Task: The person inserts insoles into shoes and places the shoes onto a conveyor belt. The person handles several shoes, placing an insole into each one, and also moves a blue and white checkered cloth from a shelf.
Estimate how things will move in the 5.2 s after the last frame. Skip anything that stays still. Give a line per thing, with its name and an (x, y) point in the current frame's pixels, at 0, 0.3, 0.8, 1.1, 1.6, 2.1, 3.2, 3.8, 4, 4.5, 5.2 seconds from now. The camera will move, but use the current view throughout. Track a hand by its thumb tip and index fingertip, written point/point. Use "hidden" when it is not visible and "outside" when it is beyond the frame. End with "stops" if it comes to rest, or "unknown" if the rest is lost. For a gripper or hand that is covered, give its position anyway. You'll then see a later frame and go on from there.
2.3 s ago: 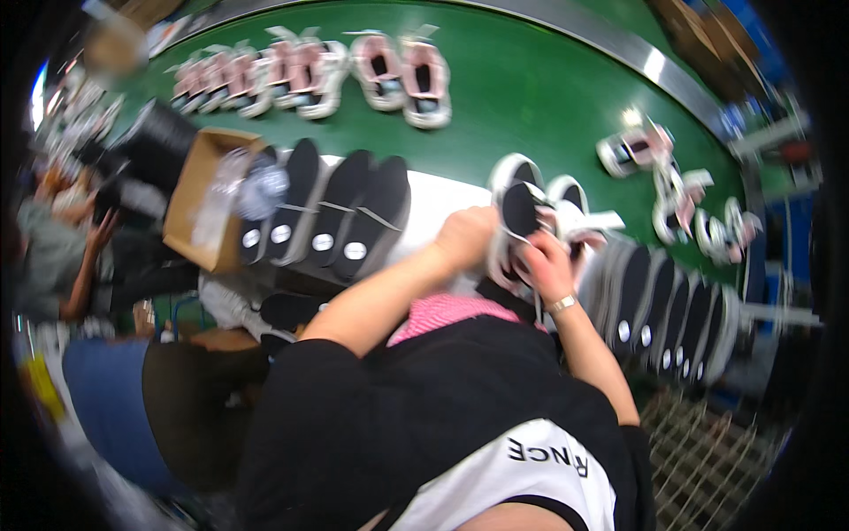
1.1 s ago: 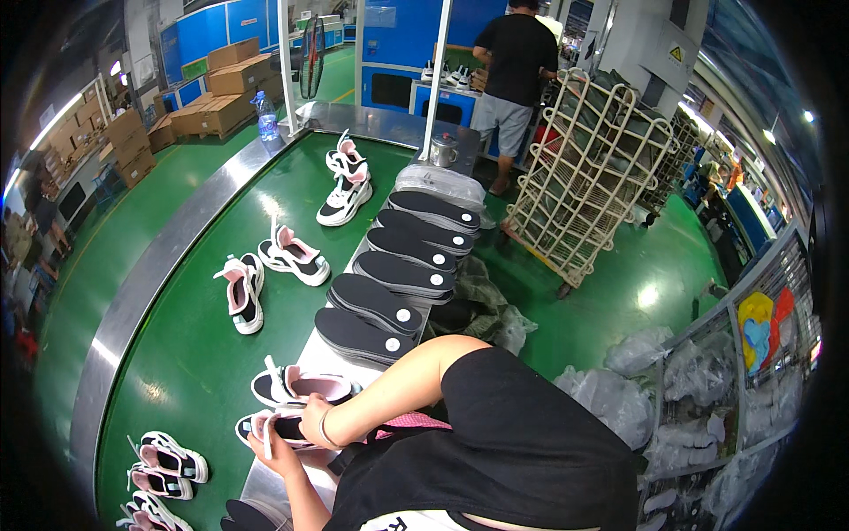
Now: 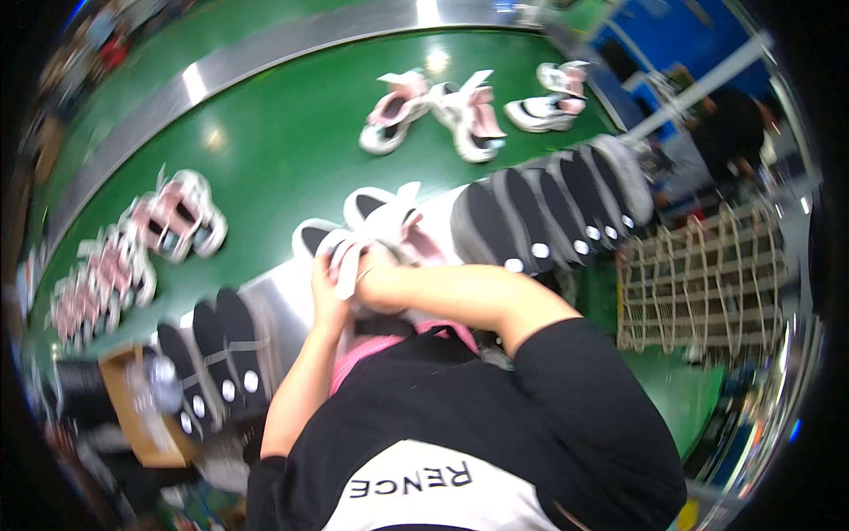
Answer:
black, white and pink sneaker: (338, 259) (349, 262) (347, 261) (348, 261) (347, 262) (351, 260) (353, 258) (359, 258) (357, 258) (370, 262) (364, 259)
black insole: hidden hidden (371, 270) (372, 270) (374, 271) (375, 272) (375, 257) (381, 271) (375, 266) (388, 271) (378, 275)
left hand: (355, 266)/(339, 243) (346, 267)/(334, 247) (347, 263)/(333, 243) (351, 266)/(338, 246) (350, 265)/(336, 248) (355, 261)/(340, 245) (353, 251)/(342, 239) (352, 244)/(354, 239) (350, 238)/(359, 242) (343, 229)/(360, 244) (338, 217)/(350, 233)
right hand: (365, 310)/(348, 284) (389, 291)/(374, 286) (390, 295)/(389, 292) (362, 285)/(360, 280) (377, 287)/(366, 277) (404, 300)/(401, 296) (385, 292)/(386, 279) (410, 300)/(406, 299) (387, 299)/(393, 287) (370, 237)/(366, 232) (355, 235)/(353, 231)

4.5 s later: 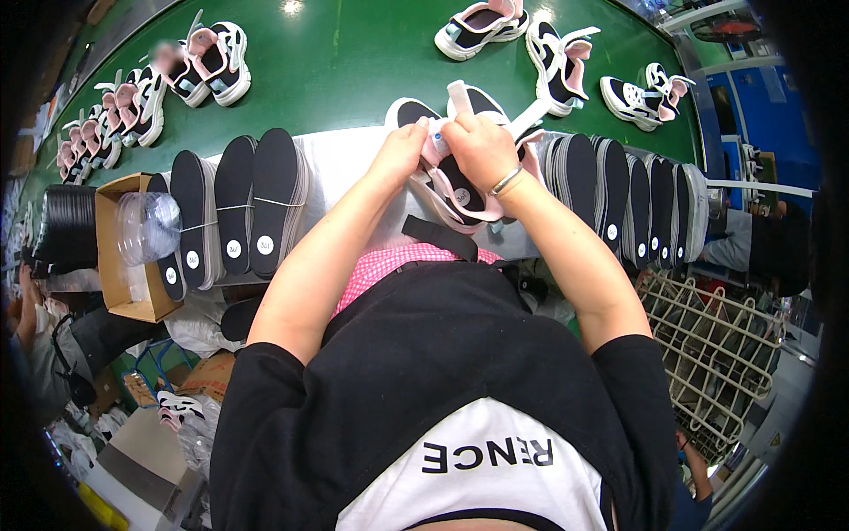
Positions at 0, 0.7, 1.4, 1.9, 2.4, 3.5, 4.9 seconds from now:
black, white and pink sneaker: (440, 166) (434, 160) (420, 165) (431, 150) (414, 141) (438, 154) (466, 155)
black insole: (456, 185) (442, 183) (432, 179) (449, 169) hidden hidden hidden
left hand: (425, 118)/(436, 143) (424, 104)/(428, 126) (361, 156)/(361, 135) (312, 161)/(299, 151) (421, 164)/(408, 134) (444, 178)/(426, 143) (477, 155)/(465, 140)
right hand: (453, 139)/(450, 132) (438, 130)/(437, 125) (460, 167)/(460, 158) (472, 173)/(480, 171) (409, 183)/(410, 167) (447, 178)/(445, 161) (501, 194)/(502, 191)

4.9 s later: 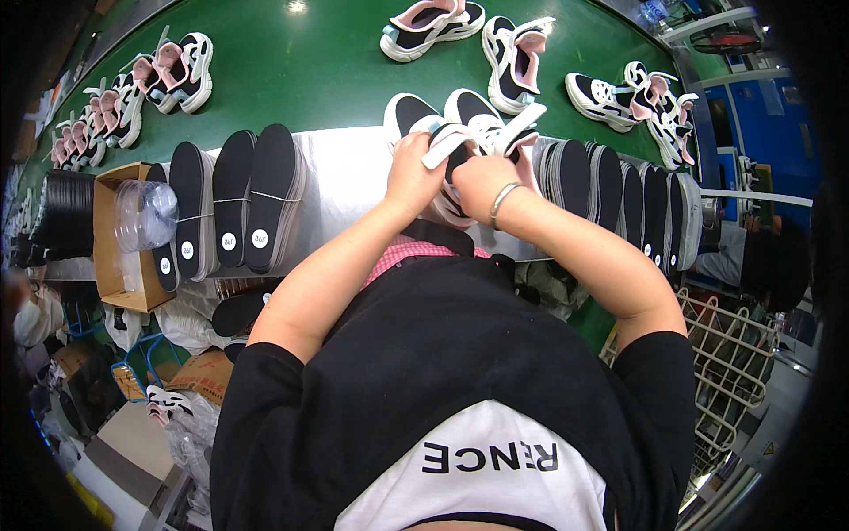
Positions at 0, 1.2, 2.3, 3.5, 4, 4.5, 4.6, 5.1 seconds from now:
black, white and pink sneaker: (431, 153) (437, 160) (443, 151) (407, 142) stops
black, white and pink sneaker: (491, 135) (491, 135) (491, 135) (502, 175) (499, 175) stops
black insole: hidden hidden (577, 189) (576, 214) (520, 204) (511, 187) stops
left hand: (443, 153)/(432, 139) (436, 147)/(435, 146) (440, 150)/(444, 144) (510, 136)/(494, 126) (506, 152)/(492, 140) stops
right hand: (466, 192)/(468, 189) (474, 221)/(477, 208) (466, 198)/(464, 187) (590, 210)/(584, 221) (530, 238)/(543, 219) (511, 206)/(515, 205) (510, 207)/(514, 205) (507, 208)/(506, 205)

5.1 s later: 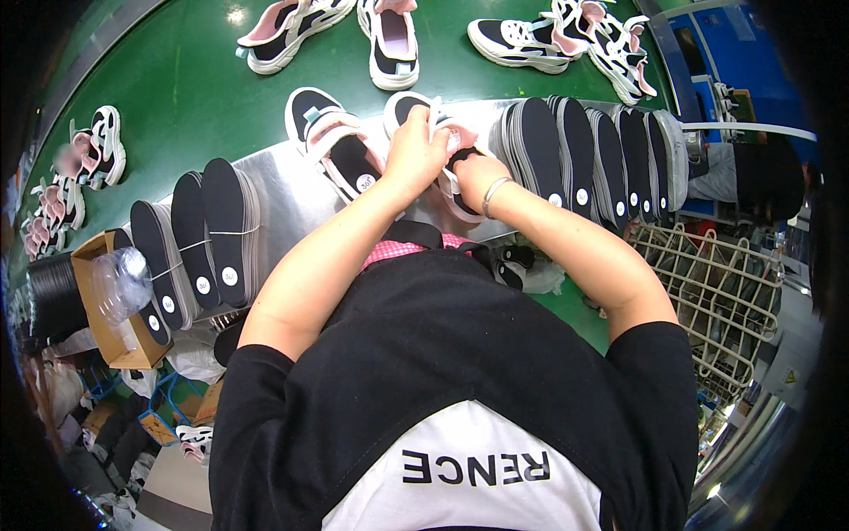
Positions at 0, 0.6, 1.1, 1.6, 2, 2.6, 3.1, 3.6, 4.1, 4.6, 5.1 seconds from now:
black, white and pink sneaker: (334, 146) (334, 146) (334, 146) (334, 146) (315, 136) (114, 101) (137, 104) stops
black, white and pink sneaker: (438, 154) (443, 155) (442, 159) (447, 159) (386, 139) (169, 81) (175, 68) stops
black, white and pink sneaker: (295, 33) (295, 33) (295, 33) (295, 33) (295, 33) (295, 33) outside (354, 6) (458, 122) (431, 134) (407, 143)
black, white and pink sneaker: (390, 40) (390, 40) (390, 40) (390, 40) (390, 40) (390, 40) (390, 40) (407, 24) (486, 128) stops
black insole: (354, 165) (354, 165) (354, 165) (354, 165) (318, 154) hidden hidden hidden hidden hidden hidden
black insole: (460, 162) (463, 162) (458, 181) (465, 175) (387, 160) hidden hidden hidden hidden hidden hidden
black insole: hidden hidden hidden hidden (550, 158) (550, 158) (550, 158) (550, 158) (550, 158) (560, 147) (491, 143)
left hand: (446, 130)/(430, 118) (446, 127)/(429, 118) (434, 141)/(418, 130) (445, 163)/(406, 127) (362, 166)/(337, 122) (150, 92)/(128, 82) (292, 42)/(261, 41) (369, 69)/(353, 69) (437, 159)/(415, 141) (405, 132)/(383, 100) (396, 114)/(382, 105)
right hand: (464, 186)/(464, 182) (477, 203)/(476, 200) (477, 196)/(473, 183) (475, 223)/(476, 214) (396, 226)/(393, 207) unknown

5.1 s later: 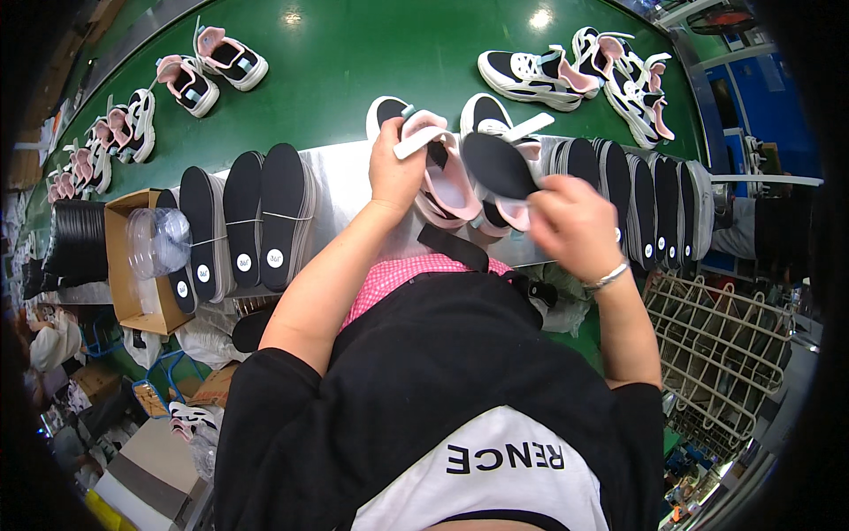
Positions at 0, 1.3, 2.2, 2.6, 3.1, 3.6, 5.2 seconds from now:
black, white and pink sneaker: (424, 162) (421, 159) (431, 161) (437, 167) (413, 159) (395, 161) (395, 161)
black, white and pink sneaker: (500, 159) (500, 159) (500, 159) (500, 159) (500, 159) (500, 159) (491, 175)
black insole: (511, 173) hidden hidden hidden hidden (406, 184) (406, 184)
black insole: hidden hidden hidden hidden hidden (588, 194) (513, 181)
left hand: (425, 135)/(413, 125) (434, 151)/(411, 129) (438, 140)/(434, 130) (453, 141)/(434, 126) (433, 150)/(435, 131) (503, 168)/(503, 114) (500, 146)/(487, 139)
right hand: (542, 211)/(545, 202) (438, 190)/(435, 189) (463, 176)/(440, 158) (479, 209)/(482, 192) (447, 224)/(423, 189) (611, 197)/(622, 194) (516, 209)/(520, 206)

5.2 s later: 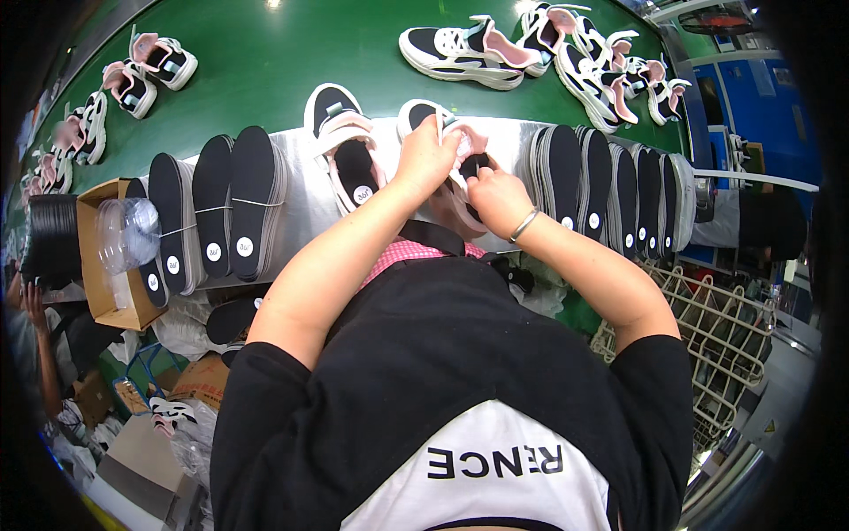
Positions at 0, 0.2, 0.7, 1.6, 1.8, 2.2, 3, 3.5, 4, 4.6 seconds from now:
black, white and pink sneaker: (344, 146) (344, 146) (344, 146) (344, 146) (344, 146) (344, 146) (344, 146) (283, 41) (250, 46) hidden
black, white and pink sneaker: (448, 162) (449, 164) (451, 165) (464, 173) (464, 174) (462, 170) (416, 160) (343, 64) (313, 24) hidden
black, white and pink sneaker: (464, 54) (464, 54) (464, 54) (464, 54) (464, 54) (464, 54) (464, 54) (459, 42) (499, 26) hidden
black, white and pink sneaker: (543, 33) (543, 33) (543, 33) (543, 33) (543, 33) (543, 33) (543, 33) (556, 16) (564, 43) hidden
black insole: (474, 169) (474, 169) (474, 167) (477, 194) (476, 196) (471, 203) (426, 177) (364, 91) (311, 25) hidden
left hand: (459, 133)/(447, 125) (463, 137)/(447, 125) (459, 137)/(446, 127) (455, 121)/(457, 139) (453, 121)/(456, 140) (481, 136)/(460, 118) (312, 176)/(277, 139) (298, 60)/(273, 29) (362, 167)/(355, 141) (535, 237)/(547, 205)
right hand: (477, 196)/(481, 194) (474, 195)/(475, 191) (472, 195)/(470, 187) (479, 156)/(474, 136) (473, 151)/(471, 136) (506, 153)/(508, 158) (441, 191)/(443, 179) (494, 73)/(493, 58) (456, 64)/(472, 65) (438, 243)/(444, 220)

